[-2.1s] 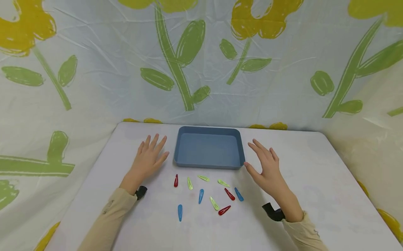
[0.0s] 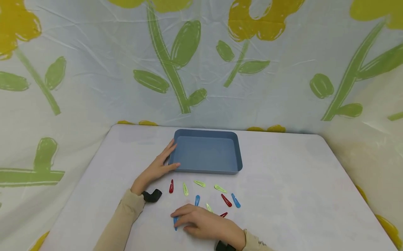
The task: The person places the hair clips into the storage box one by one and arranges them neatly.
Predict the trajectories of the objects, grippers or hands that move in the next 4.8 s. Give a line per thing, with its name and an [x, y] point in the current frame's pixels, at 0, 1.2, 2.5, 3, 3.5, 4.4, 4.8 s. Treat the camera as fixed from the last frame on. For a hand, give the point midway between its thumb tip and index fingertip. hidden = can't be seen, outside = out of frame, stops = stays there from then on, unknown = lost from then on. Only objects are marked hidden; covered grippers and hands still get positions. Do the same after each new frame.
blue snap hair clip: [176, 221] [181, 226] [183, 170] [184, 146] [186, 131] [187, 144] [187, 145]
right hand: [180, 229] [183, 228] [187, 172] [187, 147] [187, 134] [189, 143] [190, 144]

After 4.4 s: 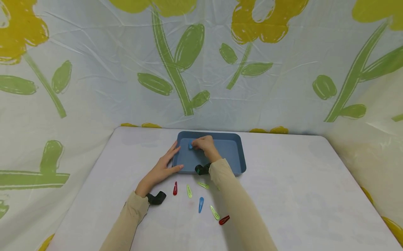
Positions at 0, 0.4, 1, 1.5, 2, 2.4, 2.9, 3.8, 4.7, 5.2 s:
right hand: [193, 144] [193, 146] [193, 148] [193, 148] [197, 146] [203, 150] [216, 161] [240, 193] [240, 204] [240, 204]

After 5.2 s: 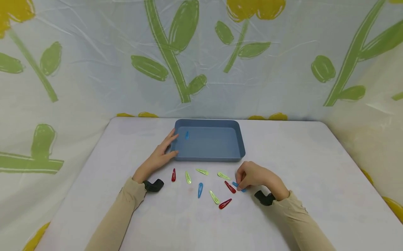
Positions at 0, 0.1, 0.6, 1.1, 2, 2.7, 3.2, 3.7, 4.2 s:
blue snap hair clip: [239, 187] [239, 187] [242, 180] [239, 180] hidden [234, 181] [232, 175] [233, 162] [228, 143]
right hand: [240, 188] [241, 188] [243, 183] [242, 183] [241, 186] [237, 180] [236, 176] [236, 166] [230, 144]

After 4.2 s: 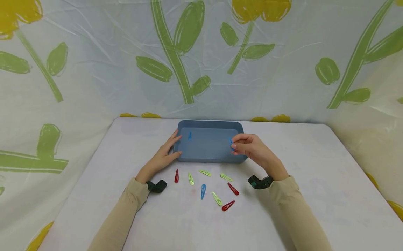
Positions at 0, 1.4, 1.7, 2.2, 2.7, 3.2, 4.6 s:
blue snap hair clip: [232, 144] [203, 122] [202, 125] [199, 132] [198, 135] stops
right hand: [234, 146] [205, 122] [203, 125] [200, 131] [201, 134] [201, 136] [204, 133]

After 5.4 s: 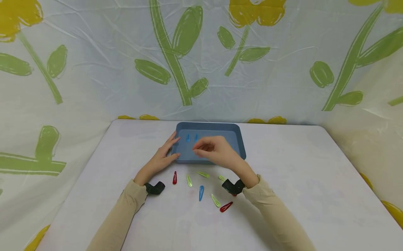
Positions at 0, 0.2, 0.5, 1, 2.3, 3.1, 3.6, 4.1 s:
right hand: [194, 153] [192, 168] [196, 189] [203, 199] [200, 198] [197, 198] [196, 193] [196, 189]

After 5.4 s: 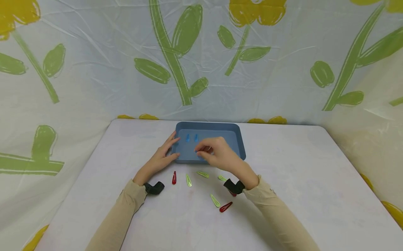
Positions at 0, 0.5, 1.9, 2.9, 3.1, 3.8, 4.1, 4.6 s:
blue snap hair clip: [199, 154] [201, 148] [203, 130] [208, 130] [207, 132] [206, 138] stops
right hand: [197, 155] [199, 146] [205, 125] [209, 129] [209, 131] [207, 137] stops

